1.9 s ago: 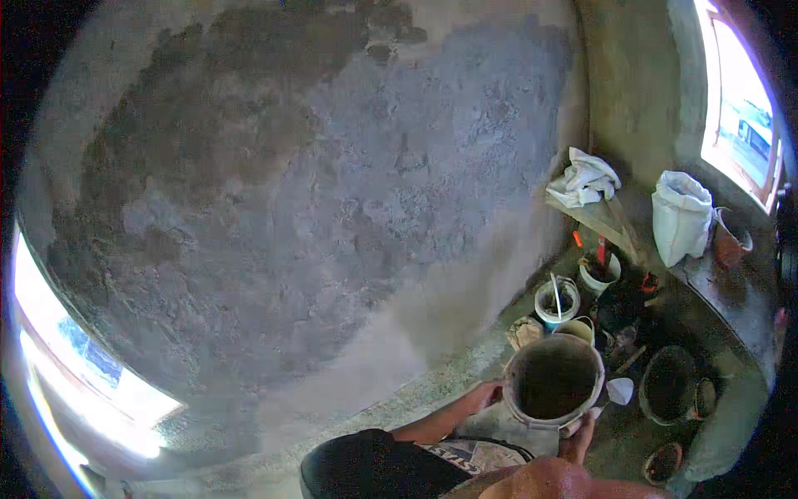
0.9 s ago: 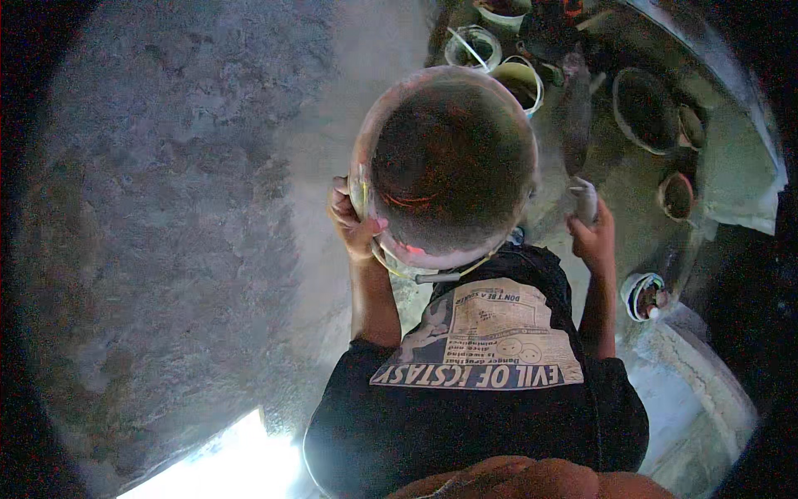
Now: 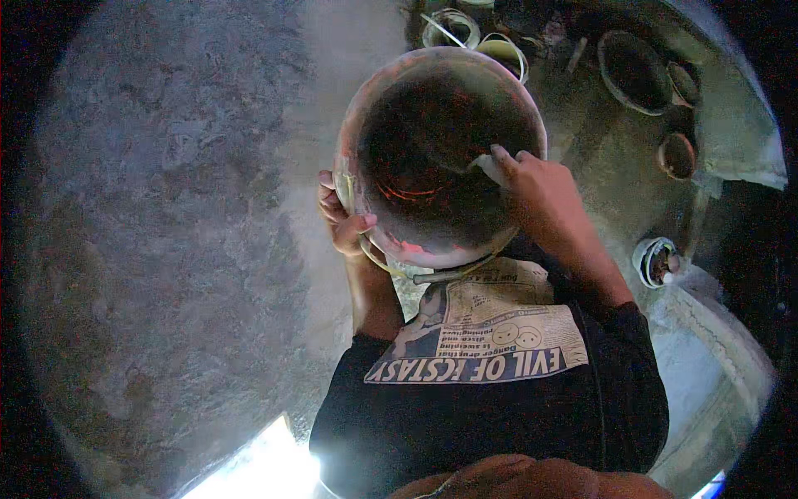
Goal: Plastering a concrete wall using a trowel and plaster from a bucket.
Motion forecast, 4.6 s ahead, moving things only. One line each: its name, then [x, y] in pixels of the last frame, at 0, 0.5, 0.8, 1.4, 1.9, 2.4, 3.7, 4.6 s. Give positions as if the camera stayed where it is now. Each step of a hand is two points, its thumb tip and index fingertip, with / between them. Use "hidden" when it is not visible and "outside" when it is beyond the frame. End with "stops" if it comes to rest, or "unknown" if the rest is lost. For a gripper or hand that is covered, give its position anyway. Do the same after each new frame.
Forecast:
plaster-caked bucket with yellow handle: [441, 157] [428, 168] [417, 170] [412, 235] [429, 211] [477, 86] [437, 186] [438, 186]
pointed steel trowel with pale handle: [459, 142] [511, 156] [491, 163] [491, 141] [470, 101] [354, 187] [484, 113] [486, 183]
left hand: [369, 217]/[345, 186] [363, 203]/[344, 177] [369, 190]/[362, 175] [374, 207]/[375, 192] [417, 186]/[405, 170] [445, 153]/[435, 141] [370, 211]/[375, 196] [403, 177]/[384, 166]
right hand: [519, 185]/[506, 152] [559, 231]/[555, 199] [524, 217]/[523, 199] [497, 190]/[493, 176] [477, 172]/[478, 150] [420, 149]/[398, 139] [495, 165]/[499, 151] [510, 204]/[518, 190]

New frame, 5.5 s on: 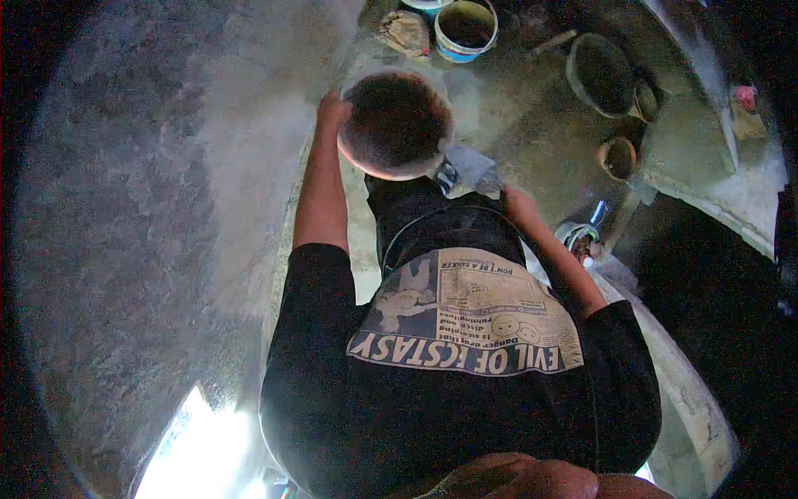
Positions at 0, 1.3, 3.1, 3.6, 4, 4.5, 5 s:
plaster-caked bucket with yellow handle: [394, 122] [437, 121] [347, 128] [324, 113] [297, 104] stops
pointed steel trowel with pale handle: [474, 176] [536, 162] [478, 108] outside hidden hidden hidden
left hand: [350, 105]/[340, 91] [402, 86]/[395, 76] [340, 178]/[337, 175] [338, 169]/[329, 163] [322, 152]/[313, 143] [328, 151]/[316, 138] [334, 146]/[323, 132]
right hand: [505, 201]/[508, 195] [549, 176]/[548, 154] [510, 154]/[492, 153] [419, 6]/outside unknown

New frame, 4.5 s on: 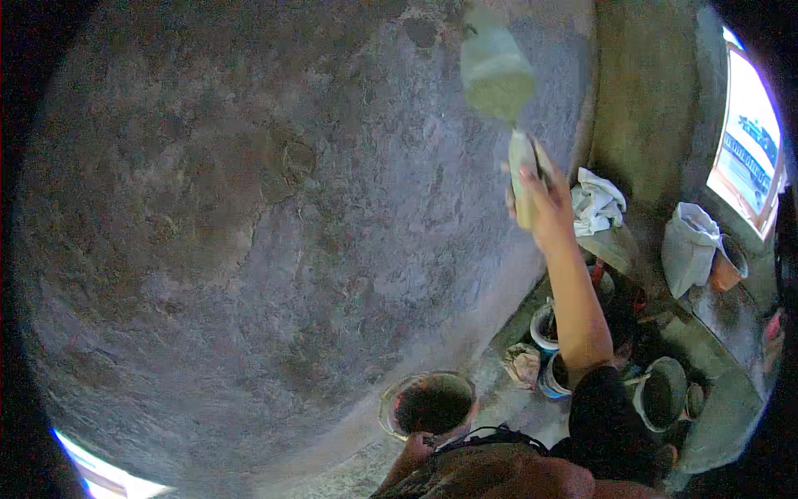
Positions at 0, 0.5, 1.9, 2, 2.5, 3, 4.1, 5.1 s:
pointed steel trowel with pale handle: [503, 90] [463, 60] [448, 61] [449, 75] [439, 73] [444, 71] [478, 112] [405, 93]
right hand: [527, 165]/[525, 139] [499, 117]/[512, 79] [495, 133]/[493, 90] [497, 150]/[494, 109] [491, 149]/[489, 109] [497, 144]/[491, 102] [519, 182]/[518, 142] [463, 170]/[471, 129]

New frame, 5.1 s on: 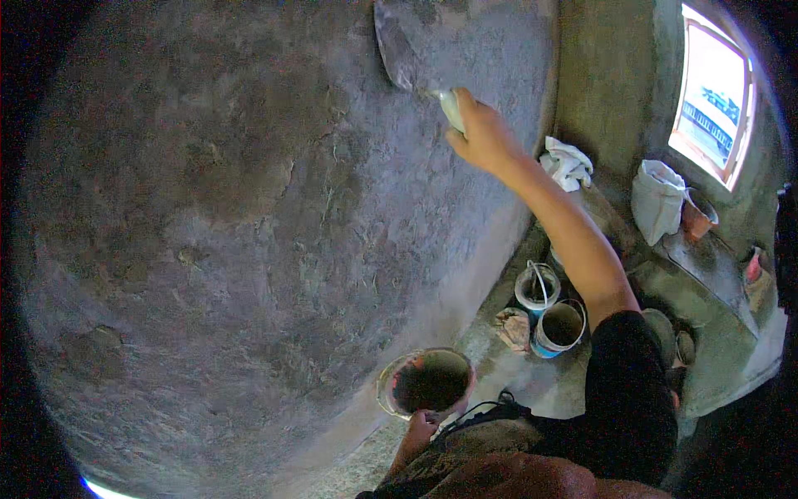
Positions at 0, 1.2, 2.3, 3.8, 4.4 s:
plaster-caked bucket with yellow handle: [428, 384] [446, 434] [522, 392] [512, 388] [499, 386]
pointed steel trowel with pale handle: [404, 60] [536, 344] [639, 413] [518, 391] [564, 388]
left hand: [441, 423]/[435, 415] [448, 468]/[443, 464] [481, 410]/[464, 403] [477, 410]/[472, 400] [465, 412]/[457, 413]
right hand: [457, 123]/[462, 89] [535, 364]/[540, 347] [614, 458]/[625, 446] [545, 433]/[548, 419] [574, 440]/[573, 423]

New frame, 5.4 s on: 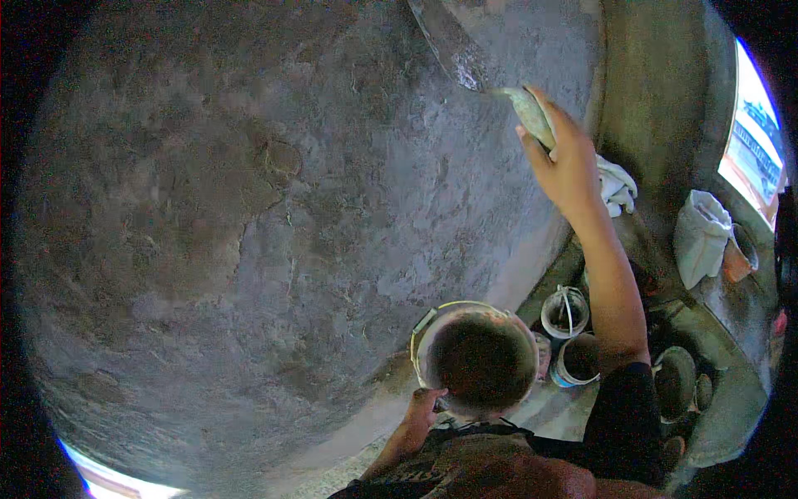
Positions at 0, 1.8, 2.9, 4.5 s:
plaster-caked bucket with yellow handle: [476, 359] [484, 358] [469, 361] [545, 324]
pointed steel trowel with pale handle: [461, 60] [452, 45] [448, 77] [630, 438]
left hand: [444, 404]/[442, 392] [457, 388]/[456, 388] [444, 401]/[435, 400] [506, 340]/[500, 333]
right hand: [526, 131]/[531, 88] [522, 125]/[521, 79] [512, 141]/[510, 101] [591, 464]/[604, 462]

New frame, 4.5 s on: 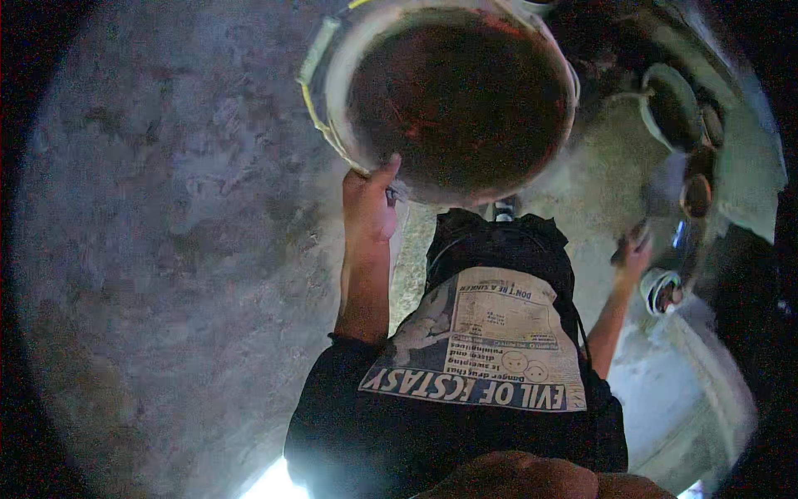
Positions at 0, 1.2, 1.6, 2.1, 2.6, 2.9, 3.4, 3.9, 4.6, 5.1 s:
plaster-caked bucket with yellow handle: [449, 100] [487, 124] [481, 122] [435, 109] [470, 108] [455, 97] [455, 104] [458, 106] stops
pointed steel trowel with pale handle: [658, 200] [505, 126] [482, 151] [520, 133] outside hidden hidden hidden hidden hidden
left hand: [396, 161]/[386, 151] [439, 176]/[416, 157] [427, 176]/[402, 156] [398, 163]/[390, 157] [438, 160]/[429, 156] [433, 154]/[428, 154] [431, 155]/[426, 158] stops
right hand: [621, 237]/[636, 231] [548, 184]/[549, 146] [550, 192]/[542, 166] [594, 194]/[581, 156] [624, 9]/outside unknown

